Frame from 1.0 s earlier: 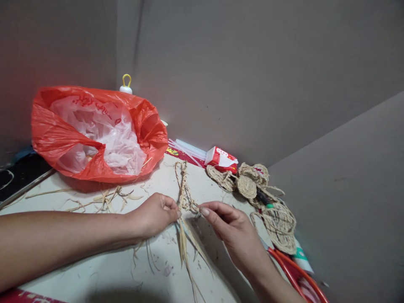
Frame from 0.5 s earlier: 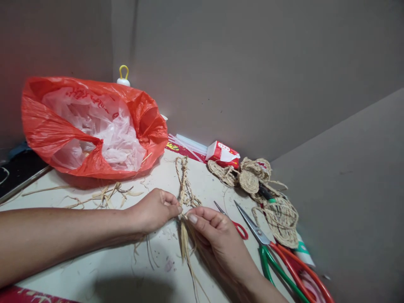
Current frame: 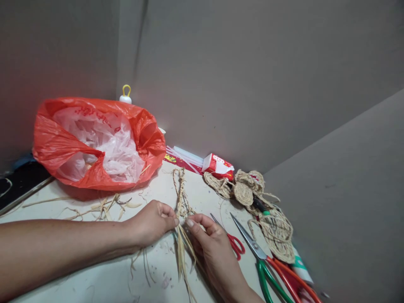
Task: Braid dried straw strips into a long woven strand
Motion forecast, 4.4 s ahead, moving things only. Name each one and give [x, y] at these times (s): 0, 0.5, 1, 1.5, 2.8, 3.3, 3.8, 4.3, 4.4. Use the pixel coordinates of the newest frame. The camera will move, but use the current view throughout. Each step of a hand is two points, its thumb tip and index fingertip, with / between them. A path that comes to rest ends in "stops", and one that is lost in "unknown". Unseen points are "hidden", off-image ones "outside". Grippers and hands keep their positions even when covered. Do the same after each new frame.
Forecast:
left hand: [183, 222]/[176, 228] [185, 221]/[178, 228] [188, 220]/[180, 227] [189, 221]/[180, 225] [186, 222]/[180, 230] [186, 224]/[184, 232] [187, 224]/[184, 229] [189, 221]/[184, 225] [189, 221]/[184, 226]
right hand: [188, 220]/[188, 225] [188, 222]/[186, 223] [185, 218]/[187, 226] [185, 219]/[185, 226] [187, 224]/[193, 236] [179, 229]/[184, 250] [172, 243]/[170, 252] [187, 215]/[181, 221] [182, 216]/[178, 231]

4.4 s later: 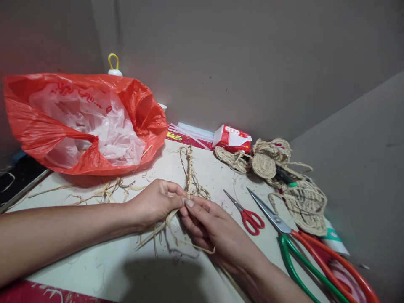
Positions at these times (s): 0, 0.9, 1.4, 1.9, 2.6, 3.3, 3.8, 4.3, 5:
left hand: [194, 201]/[189, 206] [187, 206]/[189, 219] [178, 228]/[180, 227] [190, 220]/[182, 225] [184, 206]/[186, 218] [189, 208]/[182, 215] [191, 208]/[180, 217] [195, 209]/[188, 217] [198, 213]/[191, 224]
right hand: [185, 197]/[183, 212] [188, 201]/[191, 217] [187, 203]/[201, 225] [190, 202]/[193, 219] [189, 205]/[192, 221] [192, 212]/[193, 226] [182, 217]/[189, 237] [166, 263]/[185, 281] [188, 203]/[197, 227]

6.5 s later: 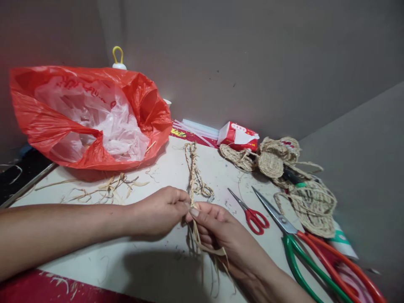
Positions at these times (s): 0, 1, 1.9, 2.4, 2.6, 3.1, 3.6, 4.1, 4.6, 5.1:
left hand: [193, 210]/[189, 221] [192, 209]/[184, 219] [200, 206]/[191, 217] [201, 212]/[187, 219] [198, 211]/[193, 225] [192, 214]/[192, 228] [198, 230]/[198, 233] [190, 210]/[186, 221] [188, 208]/[185, 220] [190, 211]/[187, 224]
right hand: [190, 207]/[191, 222] [196, 214]/[204, 233] [192, 273]/[209, 299] [191, 204]/[198, 224] [192, 202]/[200, 227] [189, 203]/[192, 223] [187, 208]/[189, 232] [188, 208]/[191, 225] [190, 211]/[192, 230] [195, 219]/[198, 236]

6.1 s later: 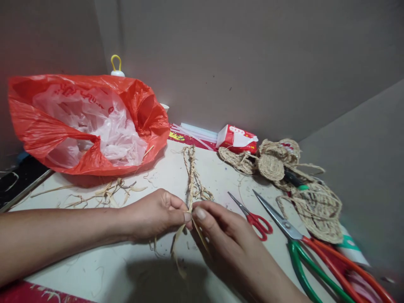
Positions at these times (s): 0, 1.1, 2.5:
braided straw strand: [191, 188] [203, 187] [198, 192]
loose dried straw strips: [110, 194] hidden [105, 212]
left hand: [197, 218]/[192, 231] [186, 208]/[172, 221] [95, 184]/[83, 185]
right hand: [198, 208]/[198, 225] [194, 211]/[214, 230] [192, 213]/[203, 227]

